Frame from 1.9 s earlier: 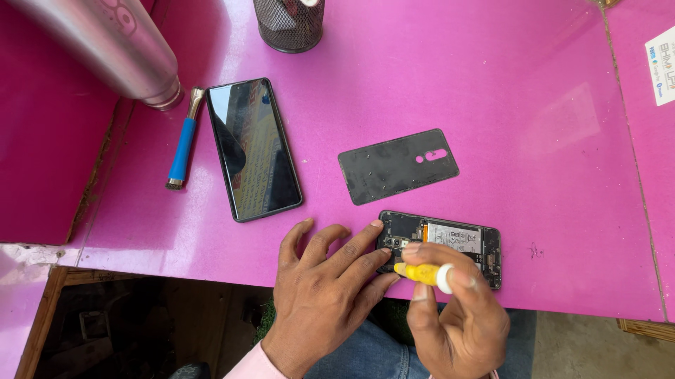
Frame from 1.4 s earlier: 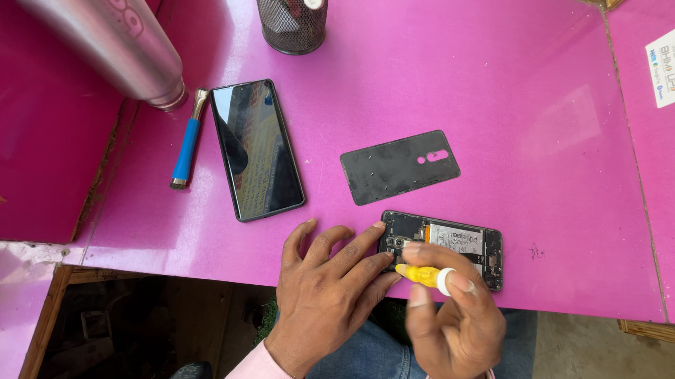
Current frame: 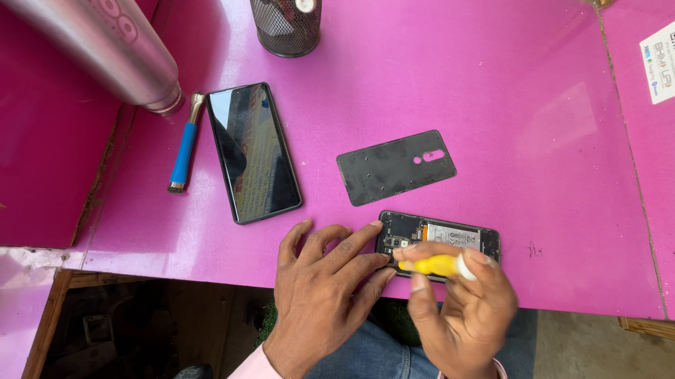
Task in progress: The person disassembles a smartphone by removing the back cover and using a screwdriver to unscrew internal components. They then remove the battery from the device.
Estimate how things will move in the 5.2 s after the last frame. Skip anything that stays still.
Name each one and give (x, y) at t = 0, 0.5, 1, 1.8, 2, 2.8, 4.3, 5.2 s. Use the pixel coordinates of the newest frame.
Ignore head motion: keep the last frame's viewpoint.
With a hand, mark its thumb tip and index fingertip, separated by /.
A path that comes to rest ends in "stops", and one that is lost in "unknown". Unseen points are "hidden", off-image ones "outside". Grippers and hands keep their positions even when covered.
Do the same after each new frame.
yellow screwdriver with white cap: (435, 265) (435, 263) (442, 266) (481, 265) (487, 268) (481, 271) (452, 274) (463, 265)
right hand: (409, 277)/(471, 252) (413, 274)/(472, 255) (414, 272)/(476, 252) (461, 259)/(529, 238) (468, 262)/(539, 243) (458, 270)/(514, 246) (460, 259)/(476, 257) (459, 285)/(460, 223)

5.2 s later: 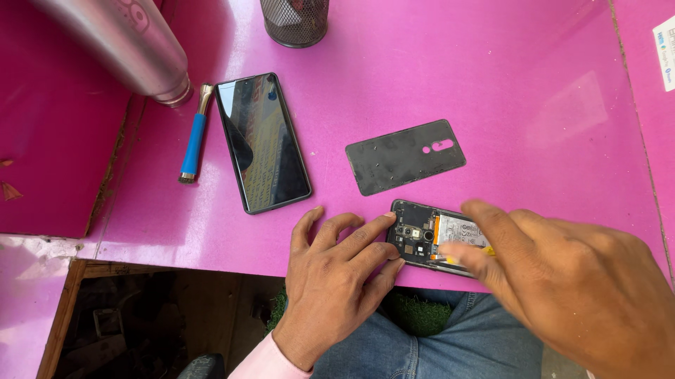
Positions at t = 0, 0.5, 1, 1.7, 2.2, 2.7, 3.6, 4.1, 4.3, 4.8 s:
yellow screwdriver with white cap: (475, 254) (477, 263) (473, 258) (493, 260) (485, 250) (484, 257) (443, 260) (473, 210) (471, 159) (525, 216)
small black sensor module with flex cable: (424, 243) (424, 243) (424, 243) (424, 243) (424, 243) (424, 243) hidden hidden (435, 147) (420, 158)
left hand: (398, 268)/(391, 253) (386, 268)/(428, 251) (397, 268)/(412, 259) (386, 273)/(421, 241) (388, 274)/(421, 249) (387, 272)/(422, 248) (389, 267)/(403, 244) (399, 262)/(397, 239) stops
right hand: (470, 274)/(471, 212) (481, 280)/(479, 246) (476, 282)/(498, 242) (474, 273)/(545, 242) (468, 267)/(536, 232) (457, 267)/(534, 230) (428, 250)/(461, 202) (446, 200)/(504, 140) (452, 154)/(499, 92) (509, 222)/(523, 191)

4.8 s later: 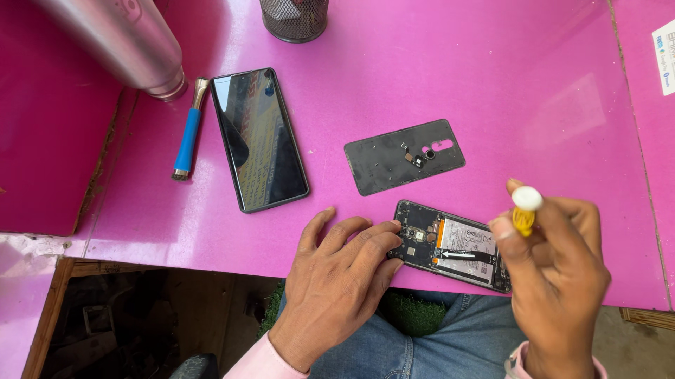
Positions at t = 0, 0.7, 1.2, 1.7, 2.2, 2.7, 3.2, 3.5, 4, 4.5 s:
yellow screwdriver with white cap: (523, 219) (492, 236) (463, 239) (478, 231) (481, 236) (488, 229) (484, 233) (490, 231) (466, 244) (443, 241)
right hand: (507, 225)/(522, 194) (476, 250)/(529, 217) (474, 233)/(477, 181) (479, 247)/(480, 191) (489, 242)/(491, 198) (486, 240)/(496, 194) (486, 244)/(497, 197) (482, 243)/(493, 200) (454, 257)/(475, 215) (453, 238)/(456, 204)

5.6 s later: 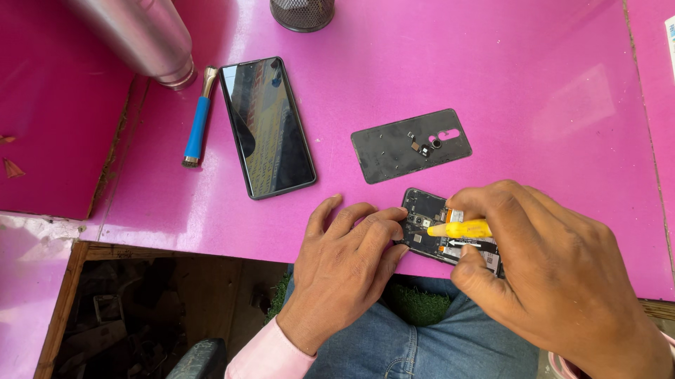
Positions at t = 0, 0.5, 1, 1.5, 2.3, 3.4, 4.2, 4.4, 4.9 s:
yellow screwdriver with white cap: (464, 230) (462, 230) (469, 224) (480, 221) (476, 223) (471, 217) (474, 225) stops
right hand: (458, 241)/(467, 200) (452, 234)/(460, 202) (453, 235)/(468, 195) (501, 224)/(504, 203) (500, 225)/(498, 207) (470, 232)/(479, 185) (477, 237)/(481, 195) (476, 228)/(481, 198) (469, 224)/(480, 193)

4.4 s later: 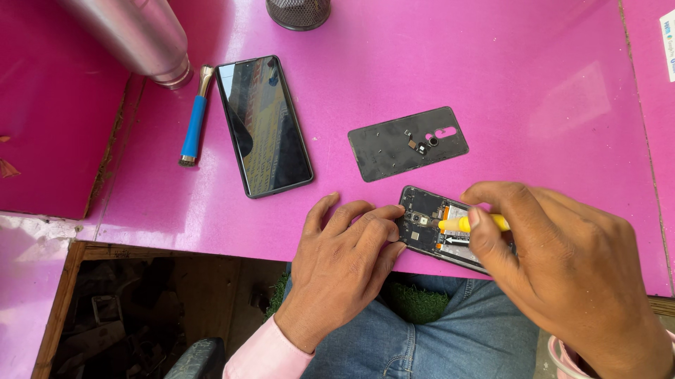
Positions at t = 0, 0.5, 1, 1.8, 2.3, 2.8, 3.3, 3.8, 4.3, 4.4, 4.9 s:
yellow screwdriver with white cap: (467, 224) (471, 222) (470, 220) (480, 219) (520, 201) (529, 191) (558, 178) (552, 195) stops
opened smartphone with exposed battery: (455, 232) (455, 231) (455, 231) (455, 232) (456, 233) (456, 233) (458, 232) (456, 233) (469, 228) (467, 230) (519, 170)
left hand: (402, 248)/(391, 235) (401, 247)/(390, 236) (402, 248)/(389, 236) (401, 249)/(389, 237) (401, 247)/(389, 236) (401, 248)/(388, 237) (400, 247)/(389, 237) (401, 244)/(393, 208) (401, 243)/(391, 206) (401, 242)/(390, 205) (402, 236)/(378, 181)
right hand: (474, 225)/(479, 195) (467, 221)/(477, 190) (464, 223)/(477, 188) (464, 230)/(472, 203) (505, 219)/(519, 191) (522, 202)/(548, 170) (540, 213)/(546, 189) (477, 291)/(506, 219) (483, 284)/(509, 211) (493, 269)/(503, 221) (533, 206)/(542, 184)

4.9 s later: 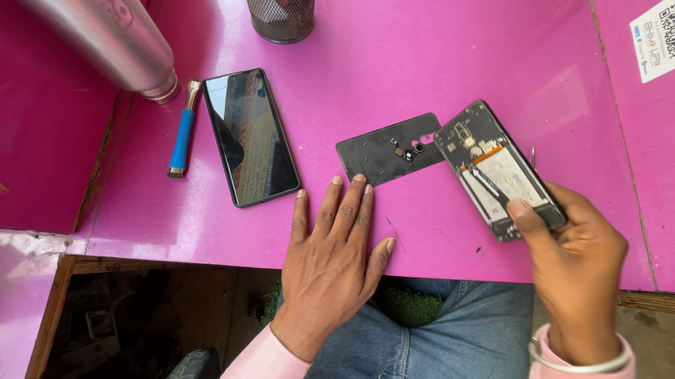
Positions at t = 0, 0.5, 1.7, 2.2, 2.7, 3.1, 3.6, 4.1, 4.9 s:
opened smartphone with exposed battery: (498, 173) (443, 166) (457, 155) (471, 202) (438, 222) stops
right hand: (514, 206)/(523, 185) (473, 211)/(469, 181) (480, 189)/(483, 168) (516, 204)/(523, 178) (473, 218)/(481, 191) (456, 178)/(459, 165) (438, 170)/(446, 172) (418, 157)/(428, 154) (433, 159)/(436, 154)

